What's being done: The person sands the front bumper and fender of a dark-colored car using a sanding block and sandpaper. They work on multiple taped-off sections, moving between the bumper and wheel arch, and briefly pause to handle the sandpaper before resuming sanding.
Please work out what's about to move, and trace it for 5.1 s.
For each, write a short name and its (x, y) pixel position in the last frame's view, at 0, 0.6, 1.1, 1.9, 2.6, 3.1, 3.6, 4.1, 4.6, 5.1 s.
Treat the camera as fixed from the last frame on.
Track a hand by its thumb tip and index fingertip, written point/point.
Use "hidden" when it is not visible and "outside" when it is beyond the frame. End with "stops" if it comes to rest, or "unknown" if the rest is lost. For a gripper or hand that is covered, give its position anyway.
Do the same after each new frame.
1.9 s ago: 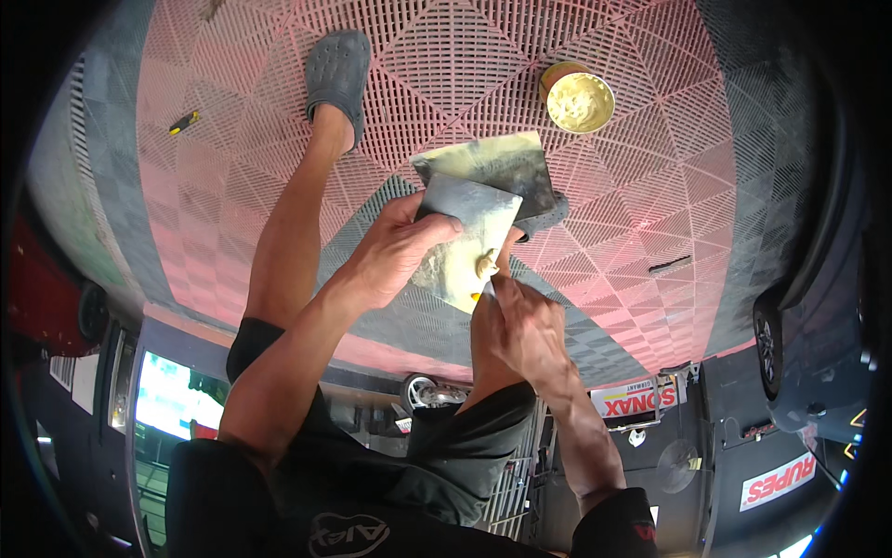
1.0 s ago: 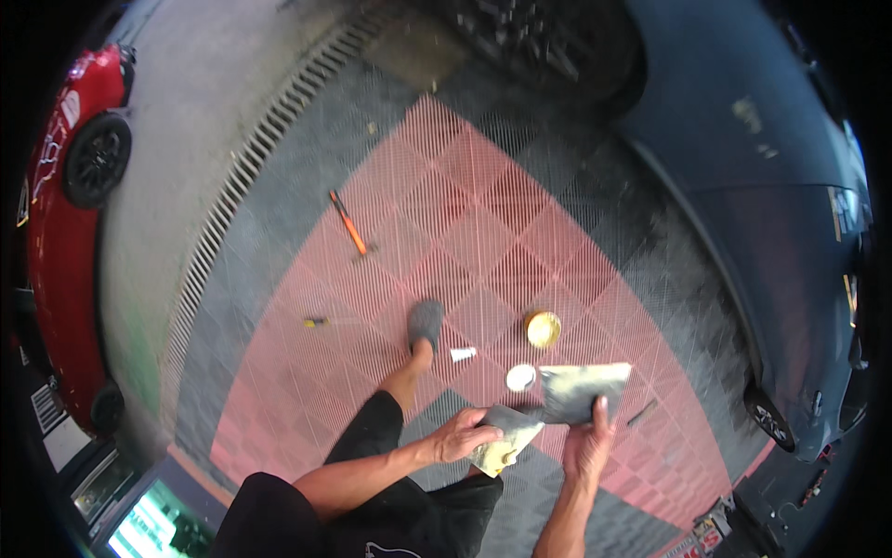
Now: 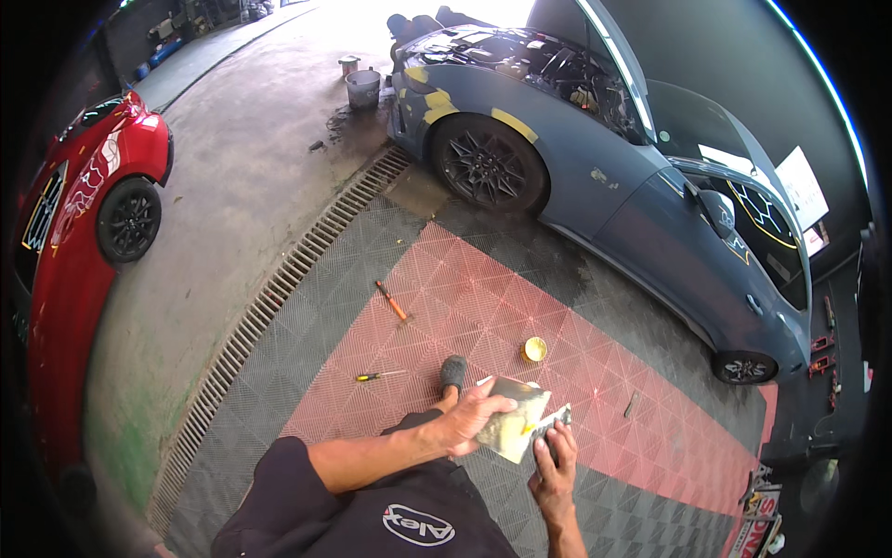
small metal scraper with yellow filler: (513, 417) (286, 397) (128, 389) (88, 385) (94, 273) (99, 218) (104, 183) (120, 153) (150, 117) (175, 95)
wide metal scraper with dried filler: (552, 423) (305, 450) (148, 394) (88, 345) (81, 265) (100, 193) (92, 185) (127, 149) (140, 115) (167, 82)
left hand: (513, 399)/(522, 387) (274, 388)/(285, 367) (124, 386)/(124, 367) (81, 382)/(83, 373) (87, 273)/(93, 271) (94, 211)/(101, 206) (102, 184)/(108, 179) (119, 154)/(123, 147) (146, 119)/(153, 116) (174, 95)/(178, 93)
right hand: (534, 458)/(529, 444) (329, 497)/(278, 478) (167, 434)/(139, 421) (99, 360)/(85, 357) (83, 284)/(72, 277) (97, 214)/(91, 200) (91, 200)/(84, 191) (119, 165)/(114, 159) (134, 127)/(130, 119) (165, 89)/(167, 79)

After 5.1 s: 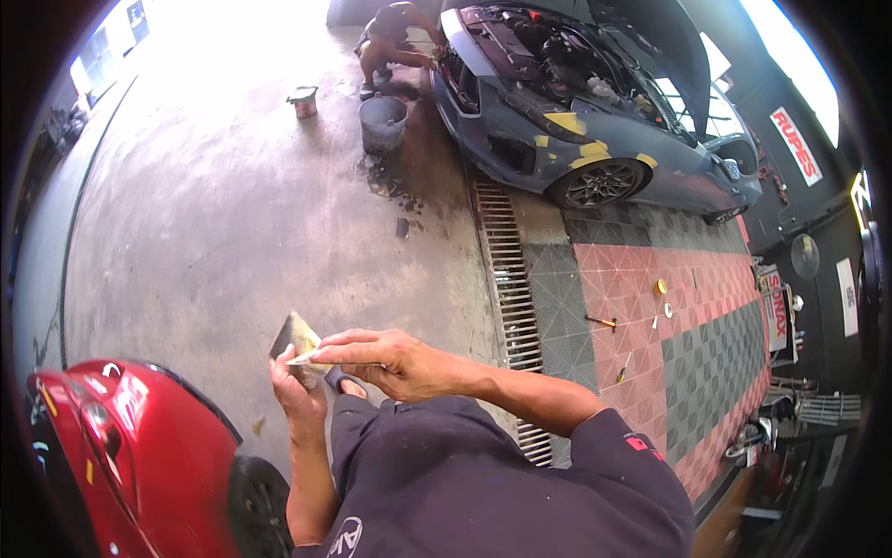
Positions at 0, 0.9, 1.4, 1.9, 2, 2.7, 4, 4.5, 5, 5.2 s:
small metal scraper with yellow filler: (297, 346) (182, 213) (233, 124) (230, 117) (228, 117) (244, 117) (469, 102) (493, 66) (476, 65) (494, 68)
wide metal scraper with dried filler: (318, 359) (222, 164) (259, 123) (244, 110) (242, 108) (224, 126) (508, 100) (510, 58) (472, 51) (486, 55)
left hand: (289, 347)/(295, 333) (174, 201)/(183, 191) (228, 117)/(235, 111) (231, 105)/(247, 100) (230, 107)/(247, 103) (245, 109)/(258, 107) (473, 91)/(484, 104) (488, 57)/(494, 63) (472, 54)/(472, 60) (491, 57)/(486, 62)
right hand: (359, 379)/(318, 354) (230, 190)/(204, 172) (240, 146)/(227, 134) (229, 137)/(220, 110) (227, 132)/(233, 107) (204, 147)/(206, 123) (534, 121)/(520, 124) (575, 123)/(568, 129) (575, 106)/(576, 111) (570, 108)/(571, 112)

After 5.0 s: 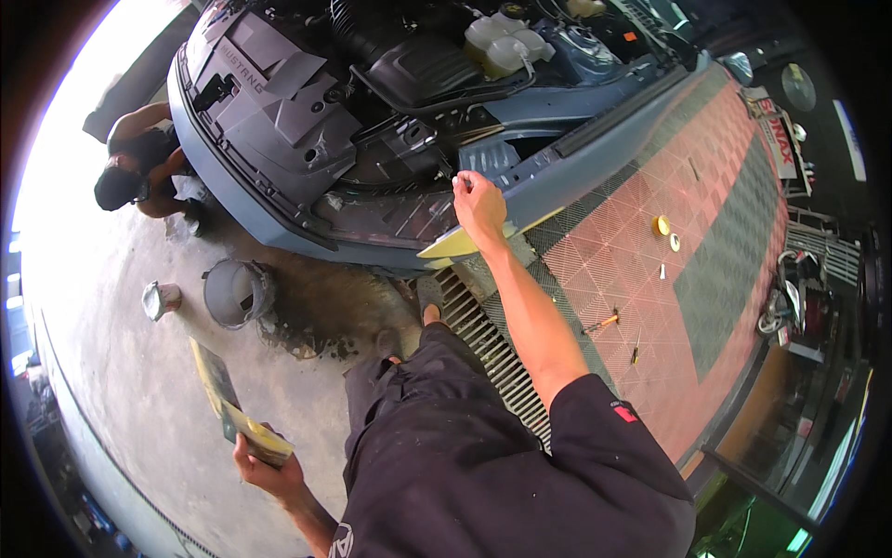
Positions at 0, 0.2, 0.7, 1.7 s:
small metal scraper with yellow filler: (256, 434) (277, 428) (288, 403) (291, 378)
wide metal scraper with dried filler: (213, 377) (230, 367) (243, 338) (259, 304)
left hand: (234, 437)/(238, 413) (254, 434)/(253, 405) (262, 404)/(258, 376) (264, 376)/(275, 353)
right hand: (455, 179)/(461, 177) (444, 167)/(450, 164) (440, 167)/(444, 179) (474, 164)/(465, 166)

